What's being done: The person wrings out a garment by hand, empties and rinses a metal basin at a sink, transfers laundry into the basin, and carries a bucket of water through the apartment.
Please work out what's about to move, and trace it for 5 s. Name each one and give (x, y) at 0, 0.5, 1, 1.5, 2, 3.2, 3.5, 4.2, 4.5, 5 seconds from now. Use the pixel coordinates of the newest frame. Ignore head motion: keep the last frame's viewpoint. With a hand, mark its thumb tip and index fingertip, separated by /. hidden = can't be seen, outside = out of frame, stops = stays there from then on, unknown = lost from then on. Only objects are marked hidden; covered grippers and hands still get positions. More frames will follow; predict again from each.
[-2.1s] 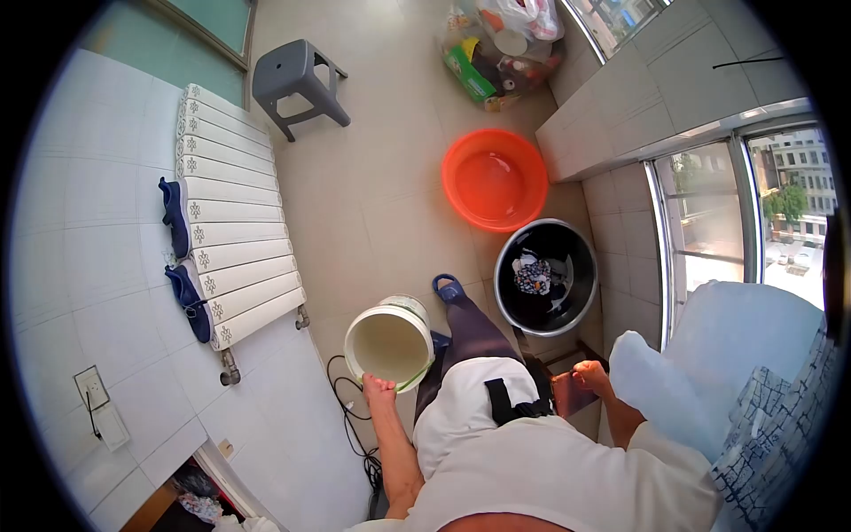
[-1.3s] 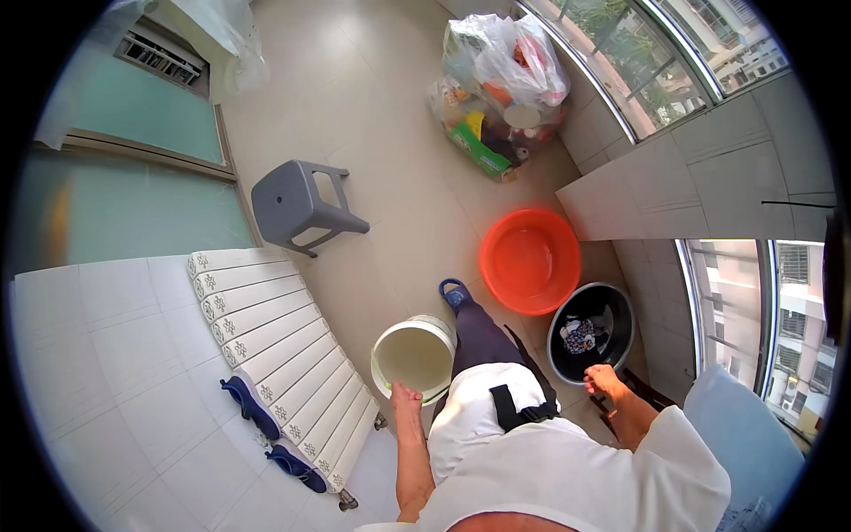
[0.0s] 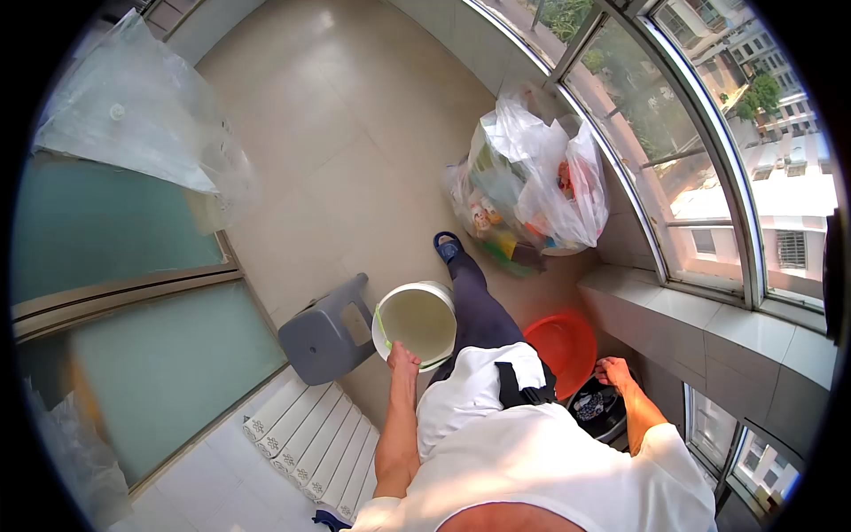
white plastic bucket: (415, 325) (373, 234) (331, 166) (288, 119) (258, 86) (185, 89) (174, 100) (157, 120) (150, 126) (141, 128)
left hand: (401, 341)/(401, 350) (354, 255)/(354, 263) (316, 179)/(315, 183) (273, 134)/(272, 136) (244, 102)/(243, 101) (181, 99)/(180, 97) (171, 107)/(172, 104) (158, 120)/(157, 122) (153, 120)/(149, 128) (139, 131)/(141, 132)
right hand: (604, 362)/(598, 365) (545, 212)/(541, 221) (521, 236)/(519, 241) outside/(404, 8) (413, 24)/(418, 28) (207, 1)/(211, 3) (171, 18)/(174, 18) (90, 73)/(93, 59) (94, 69)/(96, 63) (99, 64)/(103, 57)

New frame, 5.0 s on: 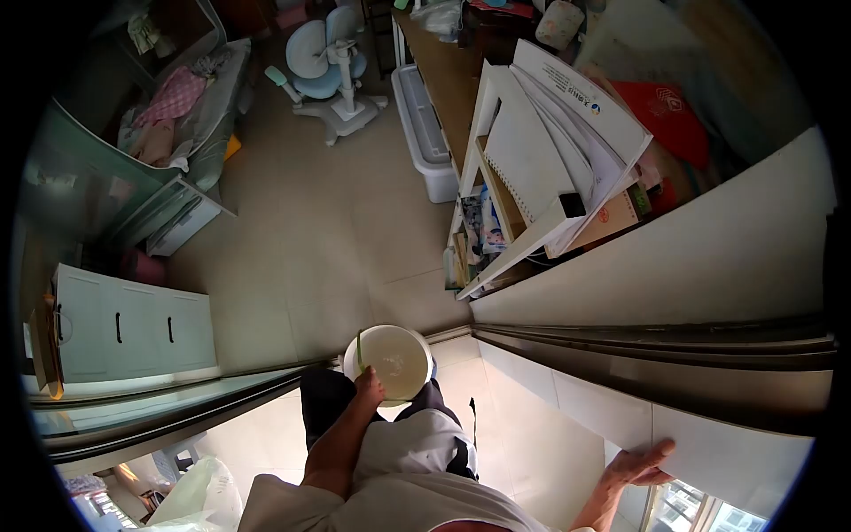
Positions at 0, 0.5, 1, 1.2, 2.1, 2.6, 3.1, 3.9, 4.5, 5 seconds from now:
white plastic bucket: (388, 364) (380, 314) (314, 263) (291, 250) (233, 176) (234, 131) (232, 99) (245, 63) (261, 37) (273, 21)
left hand: (374, 371)/(372, 370) (368, 308)/(370, 312) (304, 259)/(310, 267) (281, 249)/(287, 257) (223, 185)/(222, 184) (222, 139)/(219, 139) (225, 102)/(225, 102) (238, 68)/(238, 66) (252, 37)/(251, 38) (268, 22)/(267, 21)
right hand: (669, 445)/(689, 440) (676, 446)/(691, 461) (678, 448)/(677, 487) (597, 416)/(599, 453) (351, 120)/(352, 124) (329, 116)/(328, 115) (315, 117)/(314, 118) (248, 86)/(249, 94) (267, 48)/(266, 53) (290, 31)/(287, 30)

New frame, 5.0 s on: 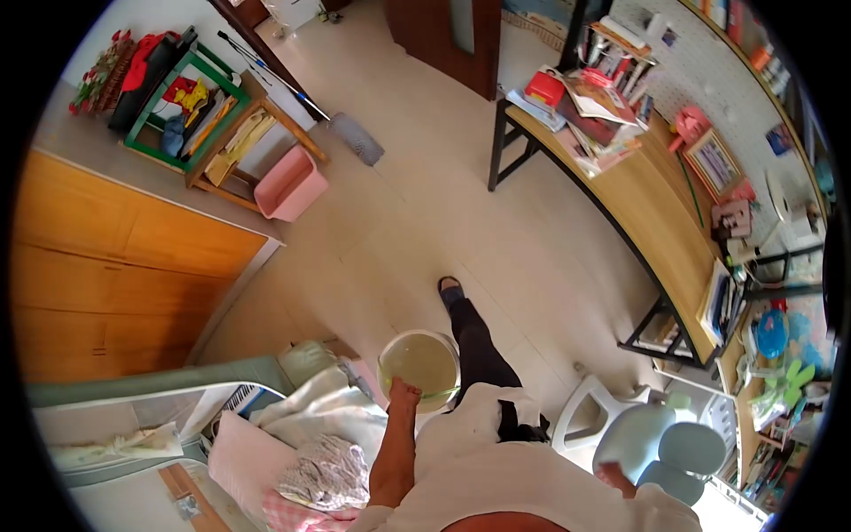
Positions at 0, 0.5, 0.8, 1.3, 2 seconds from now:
white plastic bucket: (418, 370) (389, 253) (380, 196) (386, 117) (378, 54)
left hand: (399, 375)/(401, 380) (369, 265)/(370, 268) (363, 202)/(365, 203) (367, 116)/(369, 116) (363, 56)/(366, 57)
right hand: (599, 464)/(597, 470) (547, 264)/(546, 270) (538, 240)/(535, 245) (518, 171)/(517, 174) (474, 67)/(475, 65)

